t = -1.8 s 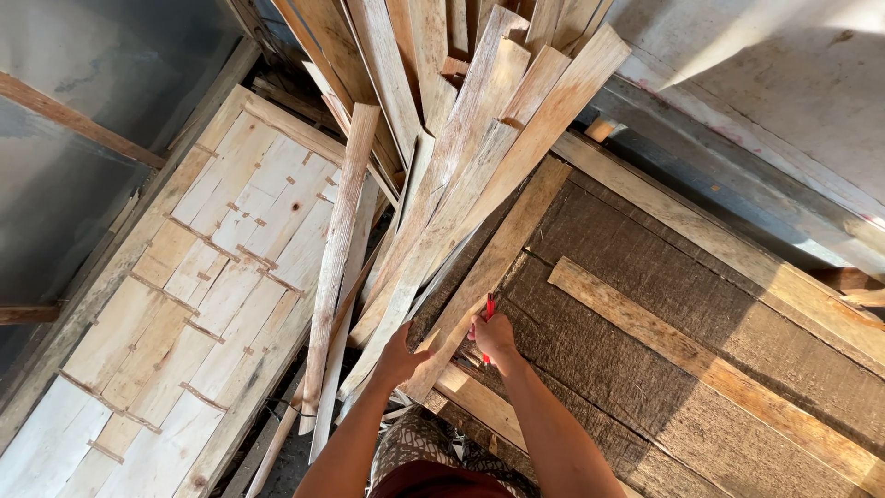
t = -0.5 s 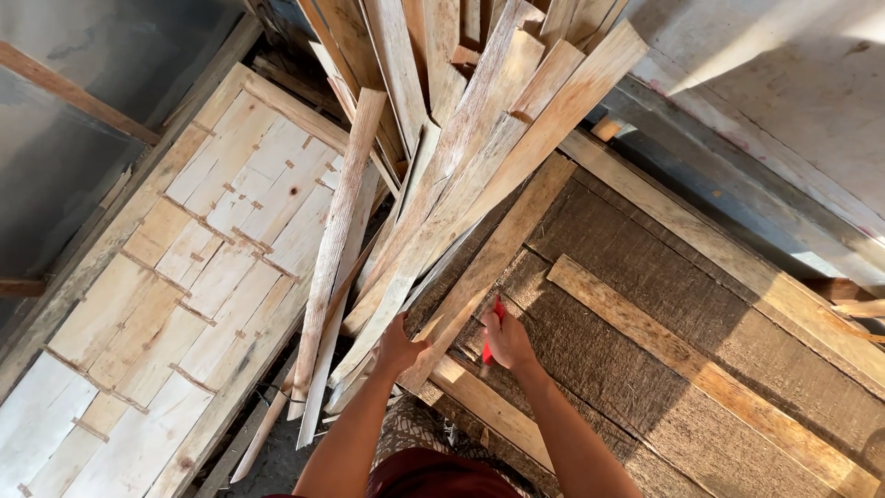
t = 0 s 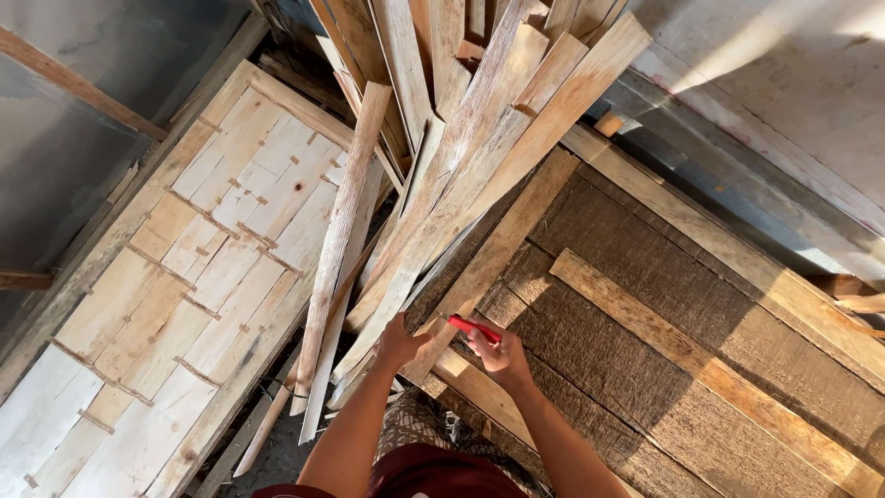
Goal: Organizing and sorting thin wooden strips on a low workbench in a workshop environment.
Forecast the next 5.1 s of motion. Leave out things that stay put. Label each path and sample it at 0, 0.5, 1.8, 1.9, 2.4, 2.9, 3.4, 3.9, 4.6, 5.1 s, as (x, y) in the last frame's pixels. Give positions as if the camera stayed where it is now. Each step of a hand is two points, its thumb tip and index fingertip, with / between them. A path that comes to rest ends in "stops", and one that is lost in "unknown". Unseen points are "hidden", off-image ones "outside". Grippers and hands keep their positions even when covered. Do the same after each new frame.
red utility knife: (472, 328) (467, 337) (451, 342) (451, 342) (443, 337) (444, 339) (473, 365) (503, 303) (494, 291) (522, 327)
thin wooden strip: (489, 264) (489, 262) (490, 261) (490, 261) (490, 259) (489, 260) (487, 262) (488, 259) (491, 265) (519, 268)
left hand: (434, 336)/(404, 312) (432, 334)/(403, 310) (431, 333)/(405, 307) (431, 333)/(405, 308) (431, 332)/(406, 310) (430, 333)/(404, 308) (427, 334)/(403, 310) (429, 332)/(407, 307) (432, 339)/(404, 305) (479, 307)/(465, 290)
right hand: (477, 329)/(471, 318) (477, 334)/(466, 328) (463, 361)/(449, 327) (462, 361)/(448, 326) (466, 363)/(448, 324) (474, 366)/(449, 328) (499, 394)/(481, 355) (488, 308)/(485, 309) (473, 303)/(472, 304) (507, 340)/(506, 340)

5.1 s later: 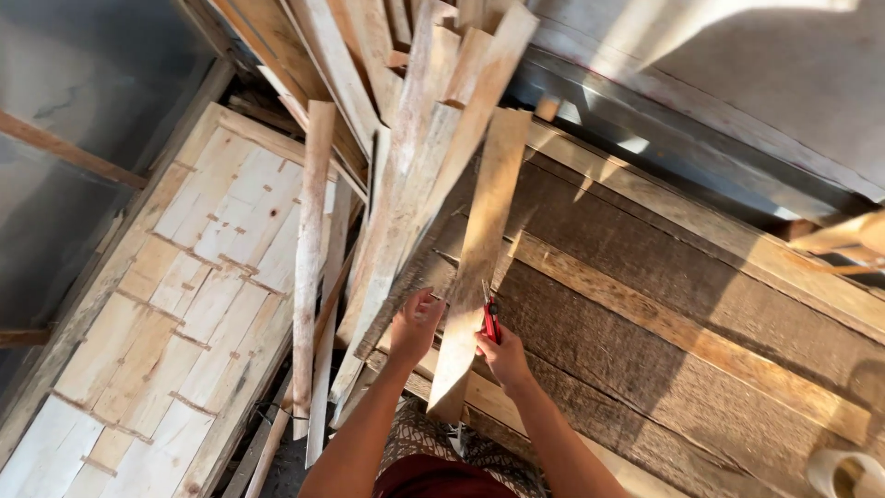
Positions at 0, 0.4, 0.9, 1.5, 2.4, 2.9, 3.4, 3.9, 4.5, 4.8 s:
red utility knife: (491, 320) (579, 344) (628, 360) (593, 354) (582, 344) (582, 346) (582, 351) (588, 351) (584, 347) (584, 346)
thin wooden strip: (480, 263) (475, 301) stops
left hand: (444, 304)/(430, 291) (498, 333)/(499, 340) (488, 309)/(488, 318) (556, 356)/(562, 327) (551, 359)/(561, 328) (550, 359)/(563, 327) (543, 357)/(563, 325) stops
right hand: (478, 334)/(478, 334) (568, 366)/(568, 357) (612, 363)/(616, 372) (588, 372)/(606, 346) (578, 367)/(595, 335) (576, 371)/(596, 336) (574, 377)/(595, 342) (585, 374)/(602, 345) (582, 370)/(599, 339) (580, 367)/(598, 338)

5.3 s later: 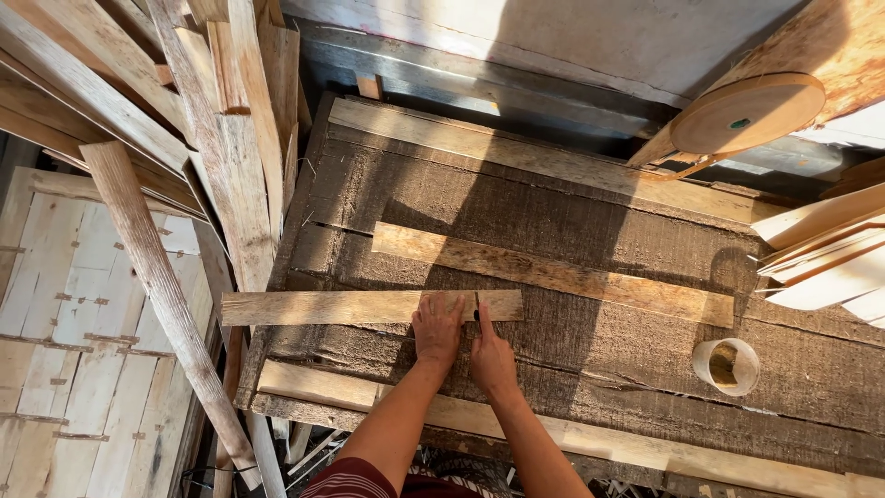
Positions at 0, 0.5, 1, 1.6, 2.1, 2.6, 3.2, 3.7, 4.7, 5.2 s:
red utility knife: (477, 314) (478, 320) (486, 342) (480, 309) (478, 306) (480, 345) (480, 311) (479, 320) (560, 337) (569, 345)
left hand: (449, 323)/(461, 295) (455, 314)/(461, 292) (458, 319)/(460, 294) (455, 318)/(461, 293) (451, 322)/(460, 293) (458, 318)/(461, 296) (458, 320)/(461, 297) (457, 318)/(461, 297) (462, 328)/(462, 295) (465, 332)/(471, 308)
right hand: (478, 337)/(487, 300) (477, 351)/(487, 311) (483, 369)/(491, 332) (482, 329)/(489, 296) (480, 328)/(487, 296) (481, 368)/(487, 331) (481, 333)/(490, 301) (478, 347)/(487, 312) (557, 343)/(575, 332) (502, 317)/(508, 317)

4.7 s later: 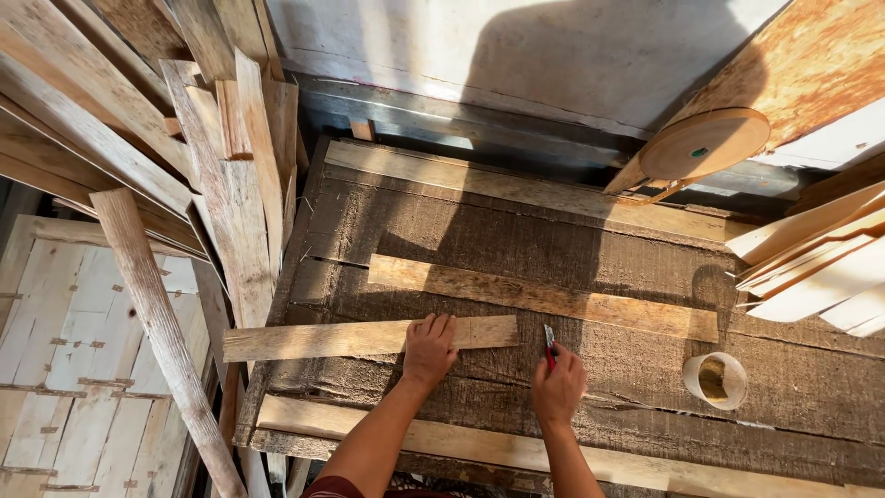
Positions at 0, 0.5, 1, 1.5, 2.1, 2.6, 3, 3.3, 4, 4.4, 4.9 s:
thin wooden strip: (371, 338) (361, 346) (358, 348) (390, 342) (352, 298) (326, 280) (324, 267) (322, 266) (321, 266) (325, 258) (325, 253)
small square wood offcut: hidden (484, 332) (525, 325) (522, 318) stops
left hand: (454, 349)/(451, 317) (457, 353)/(461, 329) (463, 344)/(461, 317) (480, 299)/(466, 273) (339, 293)/(335, 285) (303, 307)/(297, 296) (305, 307)/(293, 292) (304, 307)/(291, 290) (336, 274)/(328, 256) (341, 260)/(334, 240) (341, 259)/(335, 240)
right hand: (546, 358)/(563, 346) (492, 336)/(497, 335) (539, 334)/(554, 324) (433, 330)/(430, 318) (360, 326)/(363, 314) (337, 298)/(344, 287) (334, 287)/(342, 277) (333, 288)/(341, 275) (360, 270)/(362, 259) (369, 211)/(375, 186) (360, 197)/(363, 173)

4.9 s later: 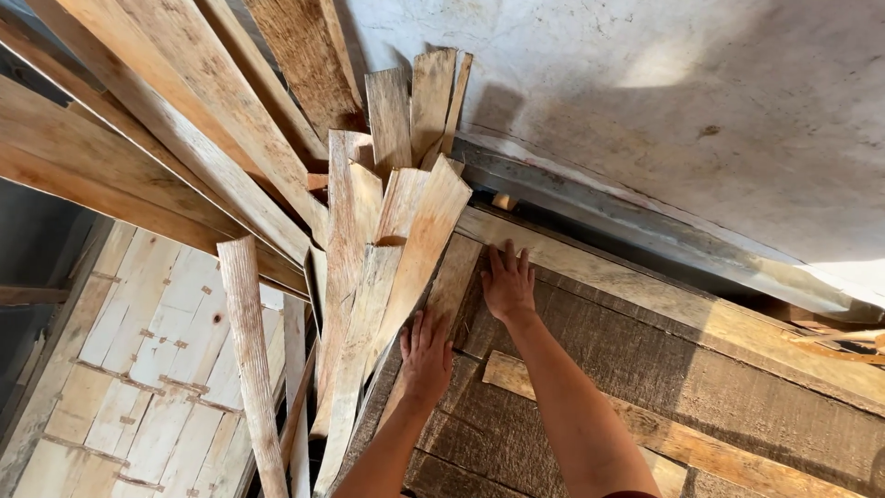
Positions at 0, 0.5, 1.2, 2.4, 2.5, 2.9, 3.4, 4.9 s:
red utility knife: outside outside outside outside outside (641, 475) outside outside
thin wooden strip: (434, 335) (428, 341) (430, 363) stops
mottled thin wooden strip: (678, 441) (678, 441) (678, 441) (682, 450) (680, 462) (682, 468) (706, 493) outside
small square wood offcut: (665, 474) (665, 474) (665, 474) (665, 474) (665, 474) (651, 484) outside hidden
left hand: (448, 342)/(444, 316) (446, 342)/(447, 317) (523, 471)/(524, 433) (611, 422)/(616, 407) (612, 425)/(611, 420) (603, 431)/(606, 436) (591, 472)/(608, 441) outside
right hand: (484, 272)/(493, 243) (513, 302)/(515, 274) outside outside outside outside outside outside

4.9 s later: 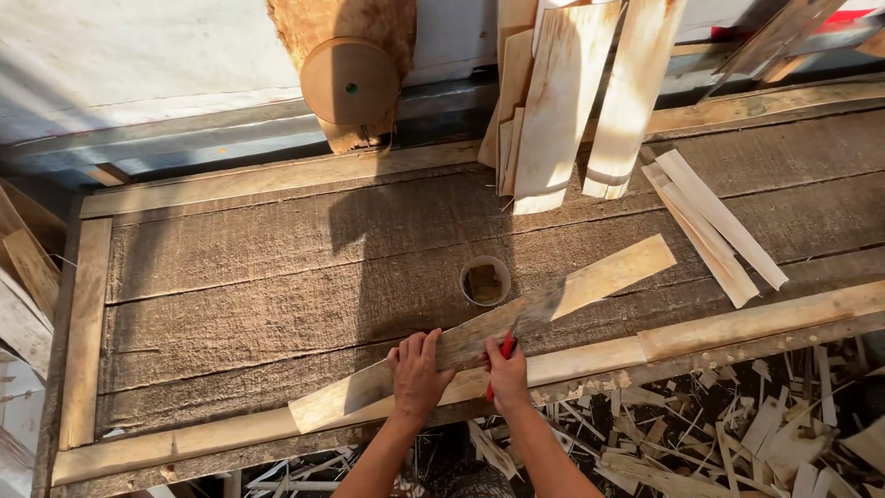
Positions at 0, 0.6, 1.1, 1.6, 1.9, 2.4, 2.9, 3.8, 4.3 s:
red utility knife: (502, 357) (533, 337) (544, 325) (648, 276) (685, 263) (606, 190) (583, 153) (592, 165) (605, 187)
mottled thin wooden strip: (487, 332) (523, 298) (618, 254) (719, 209) (748, 213) (757, 217) stops
bunch of wide veneer sheets: (556, 111) (556, 111) (556, 111) (556, 111) (556, 111) (556, 111) (544, 117) (553, 129) (521, 158)
left hand: (454, 371)/(435, 330) (450, 321)/(432, 326) (514, 289)/(513, 282) (575, 264)/(570, 249) (563, 253)/(556, 242) (511, 193)/(479, 175) (524, 164)/(491, 151) (534, 173)/(535, 168) (522, 212)/(523, 211)
right hand: (489, 339)/(489, 344) (531, 316)/(527, 320) (529, 309)/(532, 311) (638, 261)/(638, 266) (681, 245)/(687, 247) (592, 187)/(592, 176) (570, 150)/(571, 135) (578, 162)/(579, 147) (592, 185)/(593, 170)

